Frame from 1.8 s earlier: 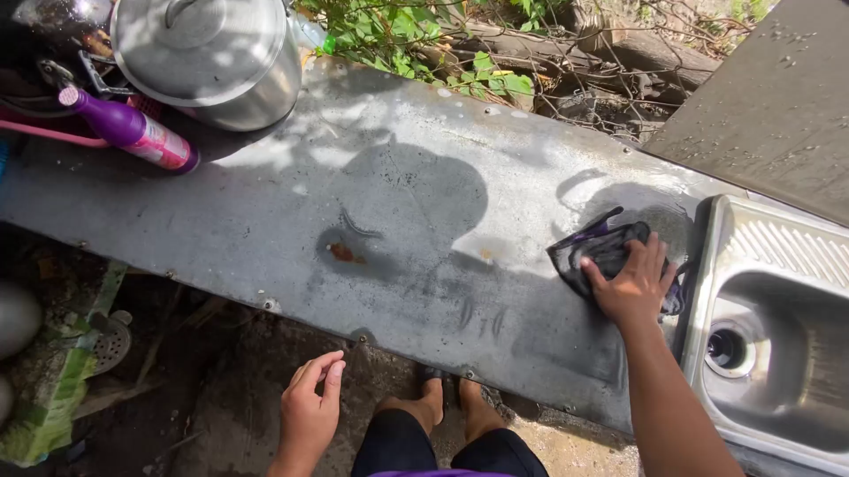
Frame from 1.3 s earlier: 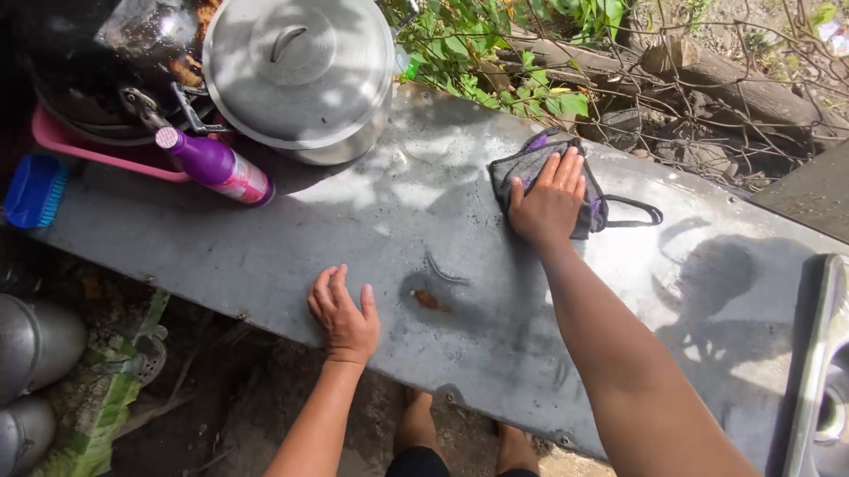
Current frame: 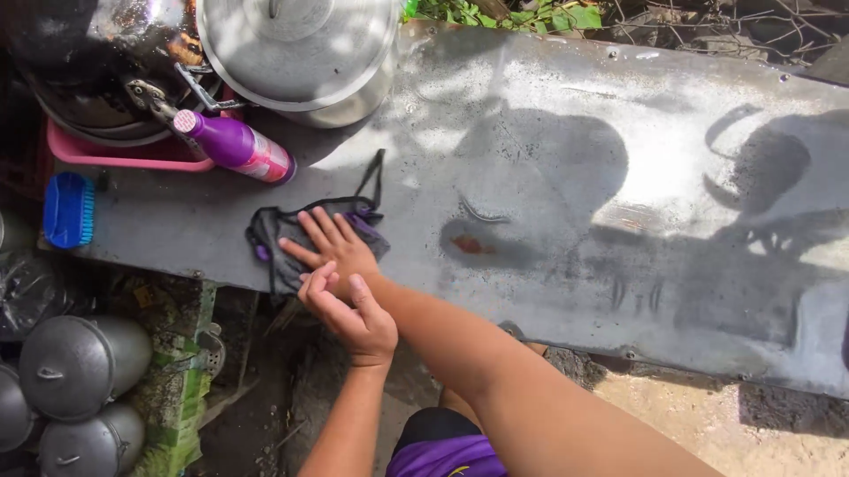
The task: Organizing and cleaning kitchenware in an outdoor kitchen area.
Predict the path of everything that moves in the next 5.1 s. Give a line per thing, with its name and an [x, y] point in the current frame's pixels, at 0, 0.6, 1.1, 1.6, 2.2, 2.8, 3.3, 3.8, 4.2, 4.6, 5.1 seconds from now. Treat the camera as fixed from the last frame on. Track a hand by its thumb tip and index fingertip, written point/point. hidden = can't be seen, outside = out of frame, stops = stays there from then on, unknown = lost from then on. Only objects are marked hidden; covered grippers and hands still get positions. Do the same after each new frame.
black and purple cloth: [313, 238] [761, 284] [537, 257] [265, 198] [429, 255] [610, 270] [731, 372] outside outside outside outside
left hand: [356, 277]/[330, 263] [359, 334]/[346, 320] [372, 310]/[360, 299] [292, 376]/[289, 366] [299, 358]/[304, 350] [392, 333]/[392, 326] [496, 367]/[495, 359] [748, 425]/[736, 409] outside outside outside
right hand: [302, 276]/[281, 239] [737, 298]/[771, 263] [510, 289]/[514, 244] [238, 223]/[237, 176] [428, 279]/[415, 242] [581, 266]/[610, 239] [726, 403]/[732, 366] outside outside outside outside

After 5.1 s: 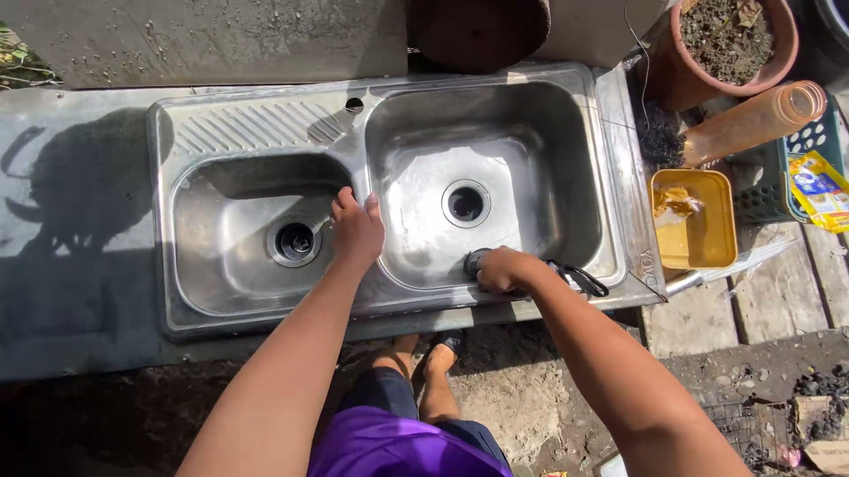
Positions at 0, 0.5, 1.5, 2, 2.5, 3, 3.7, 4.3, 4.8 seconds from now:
black and purple cloth: [511, 269] [415, 149] [527, 203] [426, 171] [548, 184] [418, 252] [484, 243] stops
left hand: [376, 196]/[353, 195] [398, 189]/[371, 183] [395, 185]/[368, 180] [392, 184]/[366, 179] [390, 174]/[364, 170] [393, 174]/[371, 172] [398, 173]/[378, 168] stops
right hand: [485, 278]/[481, 275] [426, 124]/[421, 117] [520, 240]/[519, 226] [443, 188]/[423, 179] [546, 223]/[546, 222] [412, 247]/[405, 248] [476, 253]/[486, 244] stops

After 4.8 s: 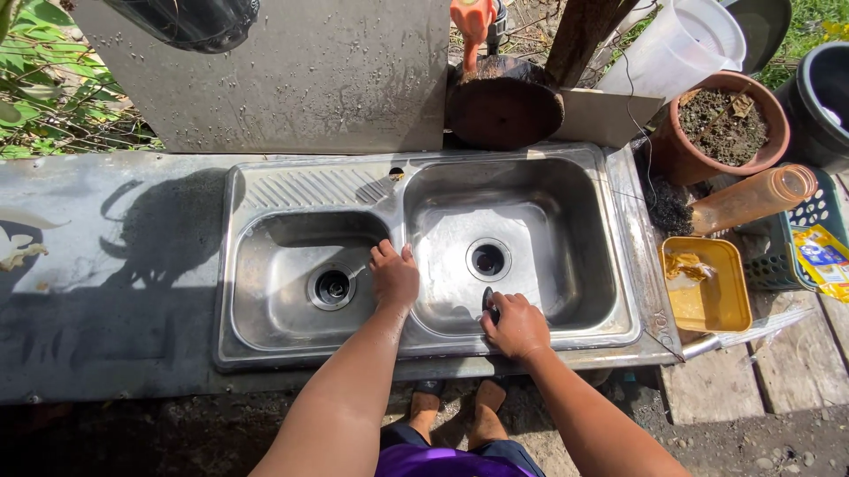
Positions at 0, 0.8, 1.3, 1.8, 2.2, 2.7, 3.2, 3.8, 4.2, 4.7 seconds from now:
black and purple cloth: [491, 305] [492, 301] [500, 292] [433, 237] [429, 169] [445, 169] [457, 189] [455, 194] [422, 208] [434, 220]
orange faucet knob: [472, 8] [472, 8] [472, 8] [472, 8] [435, 19] [451, 10] stops
left hand: [409, 247]/[388, 244] [411, 245]/[391, 242] [441, 259]/[428, 239] [436, 198]/[433, 202] [442, 154]/[439, 152] [443, 168]/[438, 162] [450, 181]/[452, 172] [463, 168]/[468, 163] [417, 138]/[427, 139] [411, 183]/[420, 182]
right hand: [483, 314]/[493, 307] [486, 311]/[495, 302] [495, 301]/[501, 291] [435, 87]/[476, 48] [441, 51]/[428, 5] [448, 158]/[452, 136] [471, 169]/[468, 137] [464, 169]/[454, 166] [456, 220]/[463, 229] [428, 173]/[441, 164]

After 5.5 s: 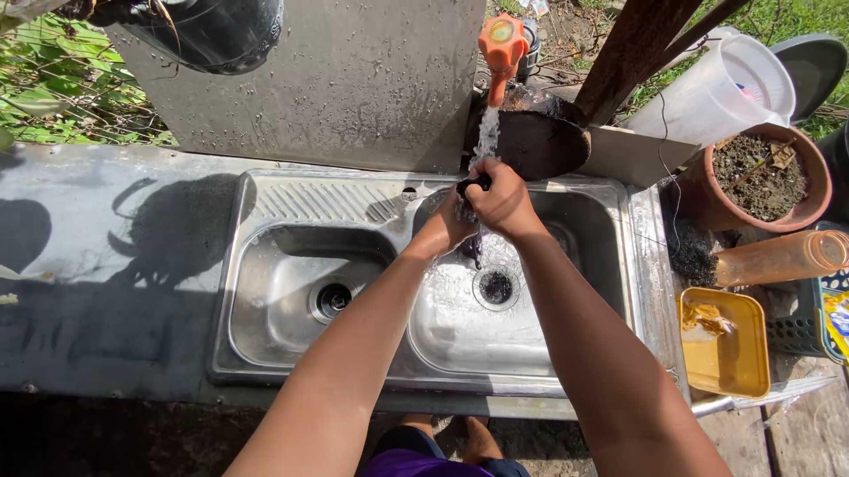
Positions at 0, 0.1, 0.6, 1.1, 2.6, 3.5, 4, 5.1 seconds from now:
black and purple cloth: [472, 205] [477, 196] [476, 210] [420, 119] [485, 238] [492, 212] [466, 216] [475, 241]
orange faucet knob: [501, 36] [501, 36] [501, 36] [501, 36] [501, 36] [547, 48] [536, 57] [536, 57]
left hand: [481, 219]/[470, 193] [503, 221]/[494, 203] [481, 213]/[476, 196] [402, 228]/[401, 226] [462, 189]/[475, 209] [505, 221]/[495, 196] [479, 203]/[474, 202] [468, 189]/[461, 212]
right hand: [473, 186]/[477, 176] [480, 179]/[477, 176] [500, 200]/[471, 209] [416, 85]/[428, 87] [501, 219]/[482, 233] [551, 107]/[555, 31] [486, 255]/[501, 191] [463, 239]/[465, 249]

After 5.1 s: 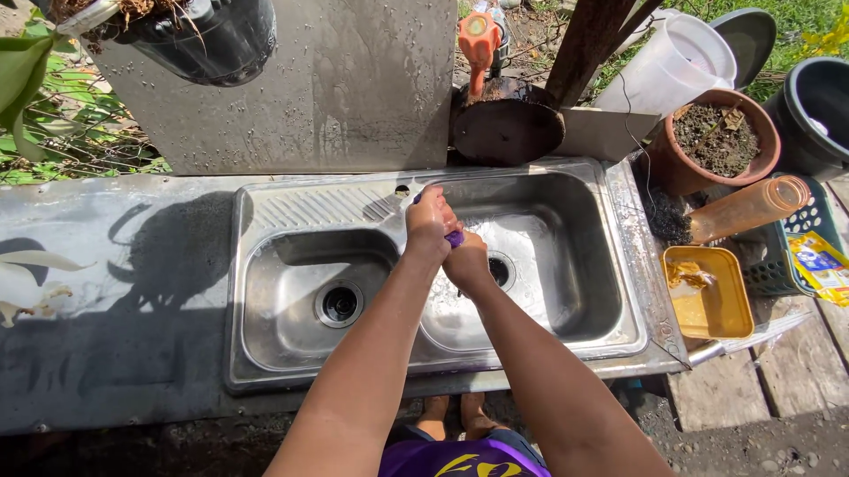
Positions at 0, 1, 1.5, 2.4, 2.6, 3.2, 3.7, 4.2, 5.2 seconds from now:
black and purple cloth: [451, 236] [465, 243] [447, 233] [443, 250] [442, 257] [409, 41] [410, 43] [391, 62] [479, 309]
left hand: [437, 185]/[432, 207] [467, 238]/[466, 215] [423, 211]/[432, 209] [446, 253]/[408, 227] [426, 255]/[415, 241] outside [351, 312]/[351, 297] [364, 326]/[364, 313] [452, 285]/[466, 258]
right hand: [437, 235]/[441, 244] [473, 223]/[472, 198] [486, 215]/[486, 204] [448, 215]/[443, 213] [447, 226]/[434, 214] outside [536, 301]/[531, 293] [429, 3]/[466, 34] [541, 246]/[543, 235]

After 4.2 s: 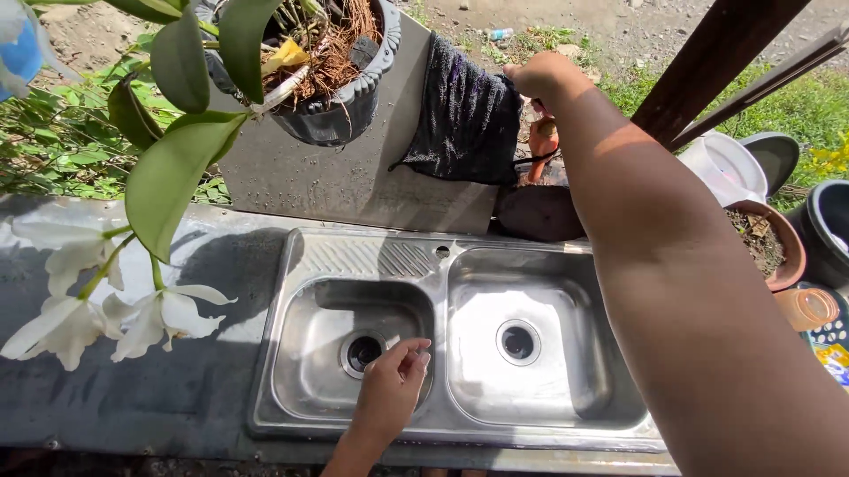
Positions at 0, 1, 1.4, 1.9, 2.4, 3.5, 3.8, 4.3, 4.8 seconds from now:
black and purple cloth: [464, 117] [544, 348] [542, 215] [537, 96] [515, 88] [476, 133] stops
left hand: [426, 357]/[425, 344] [523, 323]/[533, 299] [480, 216]/[475, 201] [506, 38]/[502, 26] outside/[460, 6] [403, 397]/[396, 370] [402, 365]/[385, 347] outside/[324, 437] outside/[370, 436]
right hand: [505, 70]/[534, 97] [619, 293]/[620, 282] [631, 216]/[644, 197] [610, 62]/[588, 57] [588, 32]/[571, 30] [618, 369]/[604, 328] [494, 323]/[502, 289] [530, 386]/[537, 364] outside/[495, 470]

